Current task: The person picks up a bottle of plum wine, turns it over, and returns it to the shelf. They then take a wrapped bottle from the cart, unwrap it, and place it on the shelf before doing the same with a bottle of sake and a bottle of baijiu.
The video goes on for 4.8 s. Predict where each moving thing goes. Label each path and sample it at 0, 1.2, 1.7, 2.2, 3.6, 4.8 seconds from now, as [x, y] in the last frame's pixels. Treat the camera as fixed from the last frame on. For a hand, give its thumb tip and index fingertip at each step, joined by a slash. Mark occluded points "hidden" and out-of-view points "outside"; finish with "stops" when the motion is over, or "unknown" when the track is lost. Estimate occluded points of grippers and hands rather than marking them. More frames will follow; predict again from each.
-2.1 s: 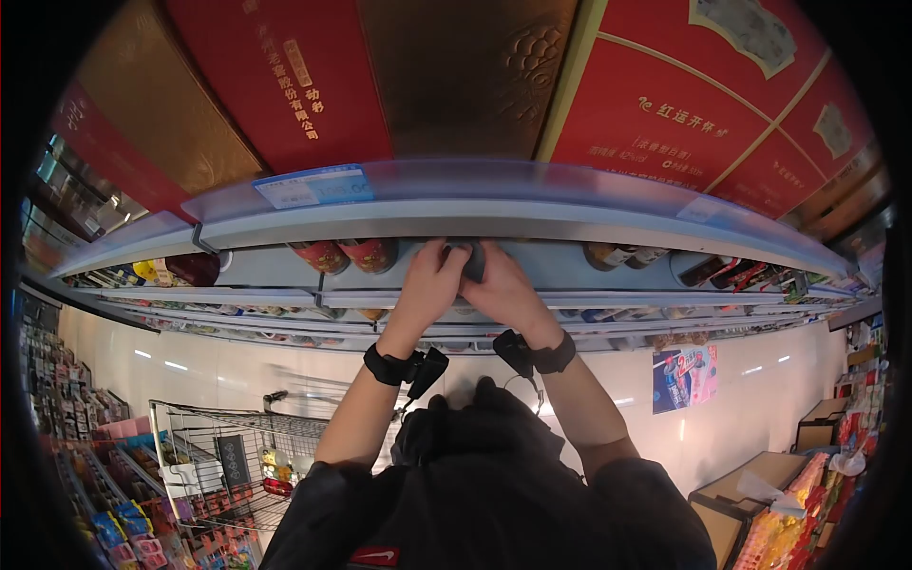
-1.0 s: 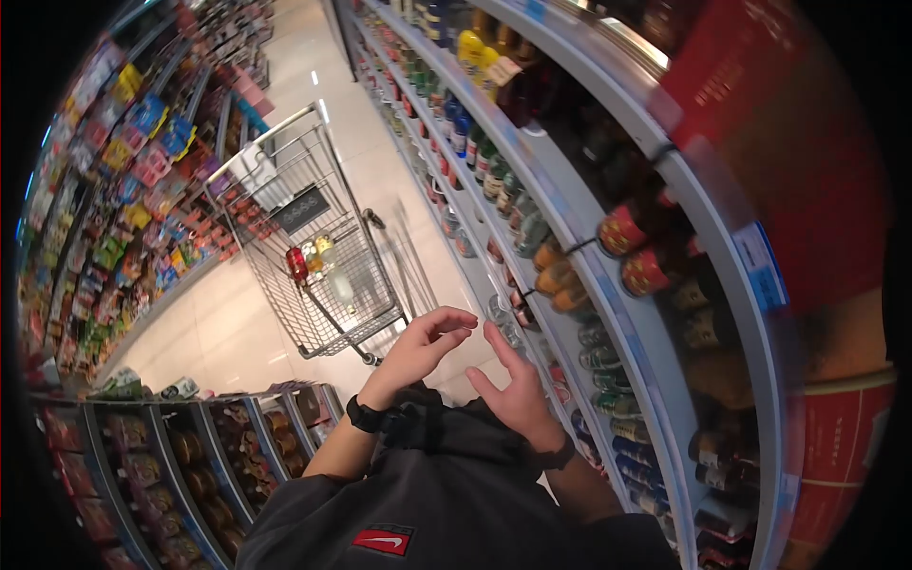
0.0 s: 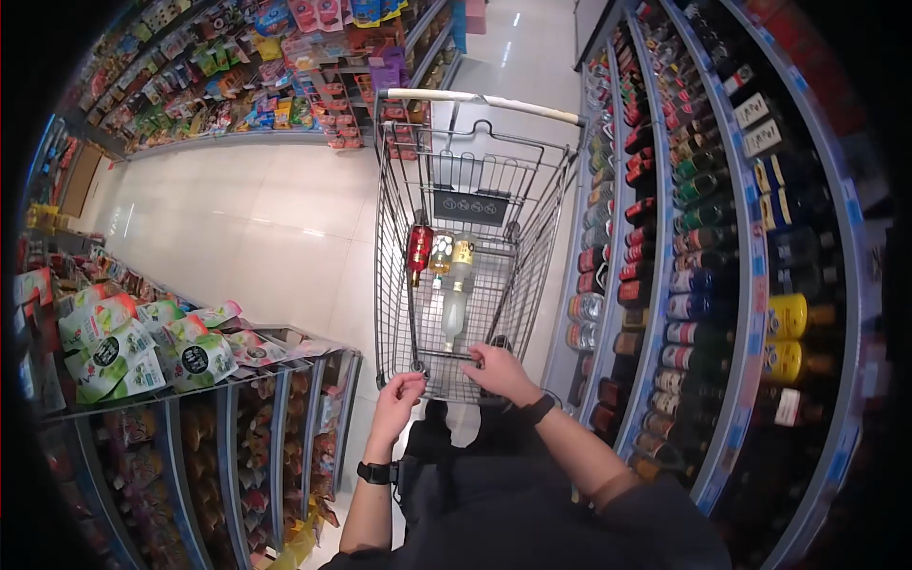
frosted baijiu bottle with yellow label: [453, 315] [448, 315] [475, 420] outside outside outside
left hand: [420, 385]/[421, 377] [454, 332]/[431, 316] [424, 459]/[439, 419] outside outside outside
right hand: [464, 366]/[475, 350] [442, 309]/[451, 301] [502, 405]/[478, 397] outside outside outside

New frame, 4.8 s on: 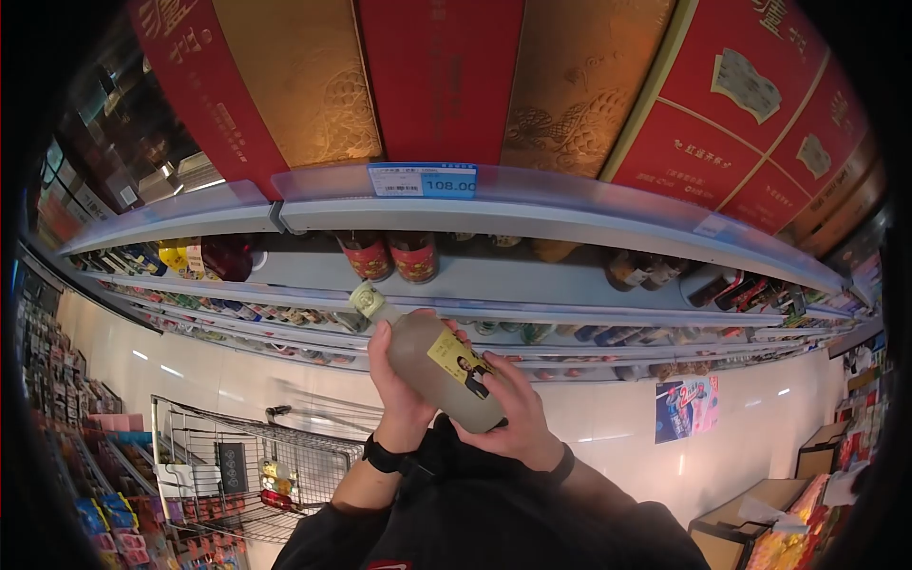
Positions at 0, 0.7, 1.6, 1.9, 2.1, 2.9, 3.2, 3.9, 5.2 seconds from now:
frosted baijiu bottle with yellow label: [439, 365] [443, 366] [459, 360] [457, 358] [465, 356] [485, 397] [499, 401] [478, 392] [496, 375]
left hand: [371, 323]/[429, 313] [394, 318]/[410, 310] [405, 357]/[458, 304] [400, 323]/[452, 308] [414, 330]/[457, 308] [488, 447]/[512, 371] [508, 459]/[529, 359] [447, 332]/[490, 338] [502, 391]/[497, 320]
right hand: [457, 421]/[490, 372] [500, 388]/[463, 377] [528, 360]/[469, 373] [490, 411]/[493, 350] [479, 424]/[504, 346] [472, 439]/[465, 370] [471, 431]/[476, 371] [497, 447]/[499, 395] [529, 463]/[546, 345]

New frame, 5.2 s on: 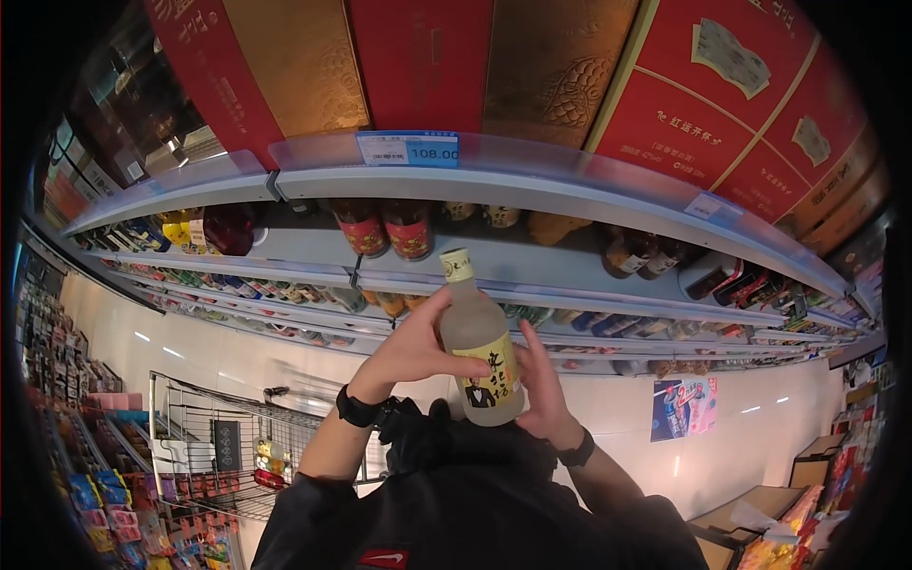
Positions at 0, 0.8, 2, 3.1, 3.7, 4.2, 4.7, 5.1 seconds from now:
frosted baijiu bottle with yellow label: [480, 349] [471, 285] [458, 236] [457, 229] stops
left hand: [484, 364]/[483, 293] [455, 315]/[443, 255] [460, 283]/[430, 235] [454, 355]/[408, 337] [355, 510]/[330, 501] [305, 566]/[299, 555] [258, 480]/[263, 483] [262, 451]/[268, 450]
right hand: [509, 440]/[533, 322] [474, 304]/[504, 232] [443, 262]/[467, 217] [500, 353]/[500, 322] [391, 521]/[379, 511] [330, 546]/[326, 540] [242, 484]/[238, 478] [246, 456]/[250, 450]

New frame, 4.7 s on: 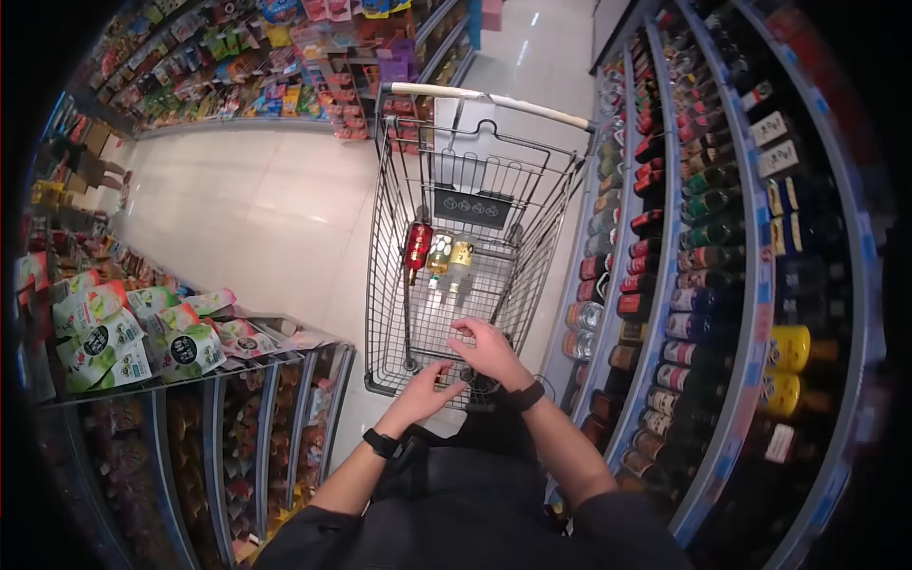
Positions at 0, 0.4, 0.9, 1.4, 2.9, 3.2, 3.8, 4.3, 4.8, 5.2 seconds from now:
frosted baijiu bottle with yellow label: [462, 258] [462, 258] [461, 258] [467, 267] outside outside outside outside outside outside
left hand: [464, 386]/[450, 364] [478, 307]/[479, 312] [447, 278]/[458, 293] [460, 293]/[462, 293] outside outside outside outside outside outside
right hand: [451, 341]/[458, 324] [466, 262]/[472, 262] [455, 249]/[468, 259] [464, 255]/[472, 260] outside outside outside outside outside outside

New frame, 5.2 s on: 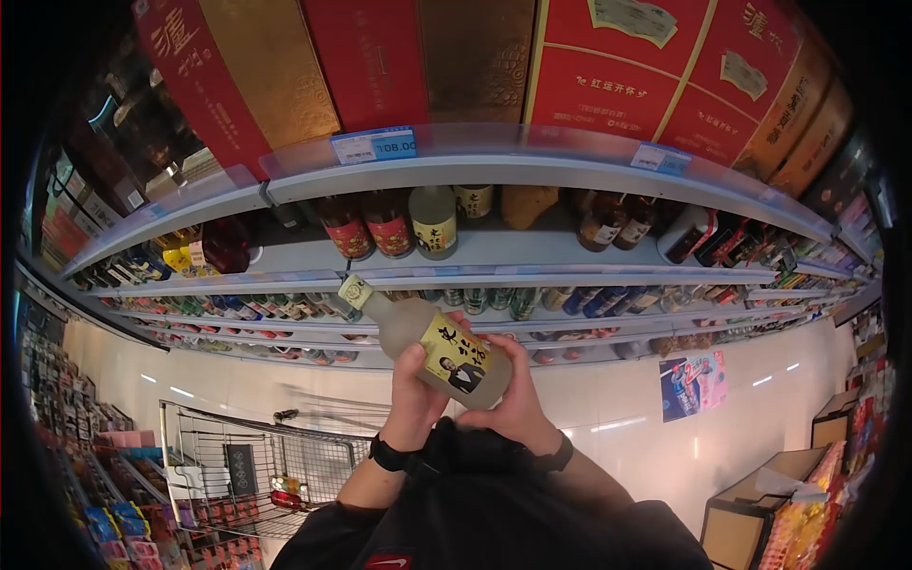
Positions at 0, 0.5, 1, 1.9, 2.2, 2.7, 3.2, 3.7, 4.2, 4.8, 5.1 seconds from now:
frosted baijiu bottle with yellow label: [439, 349] [440, 356] [439, 335] [451, 323] [428, 337] [442, 352] [431, 343] [455, 358] [471, 360] [456, 341] [457, 331]
left hand: [418, 344]/[442, 308] [438, 384]/[454, 294] [413, 346]/[424, 304] [407, 334]/[415, 293] [395, 319]/[420, 298] [410, 378]/[426, 299] [381, 320]/[430, 299] [460, 391]/[465, 320] [477, 398]/[482, 323] [417, 277]/[457, 286] [412, 273]/[461, 290]
right hand: [457, 412]/[483, 341] [525, 362]/[447, 374] [471, 408]/[488, 337] [497, 381]/[483, 342] [460, 392]/[480, 336] [514, 368]/[446, 366] [441, 409]/[464, 350] [442, 407]/[450, 340] [451, 408]/[456, 349] [464, 424]/[490, 333] [461, 403]/[486, 317]

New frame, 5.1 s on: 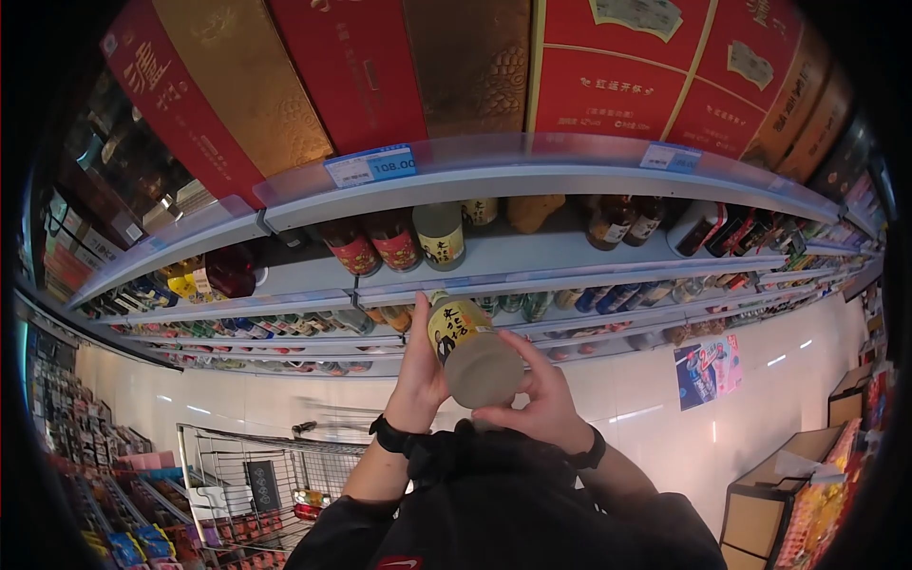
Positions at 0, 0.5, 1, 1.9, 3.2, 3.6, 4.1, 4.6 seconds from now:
frosted baijiu bottle with yellow label: [472, 349] [459, 357] [441, 361] [504, 251] [501, 250] [506, 253] [484, 232] [484, 232]
left hand: [421, 292]/[473, 305] [432, 312]/[479, 322] [408, 310]/[434, 300] [499, 329]/[453, 260] [536, 278]/[478, 240] [527, 275]/[485, 239] [443, 358]/[394, 320] [296, 499]/[265, 483]
right hand: [480, 422]/[500, 333] [463, 407]/[486, 319] [452, 394]/[460, 344] [480, 273]/[513, 224] [490, 257]/[494, 237] [489, 256]/[496, 238] [498, 257]/[511, 225] [285, 445]/[281, 437]

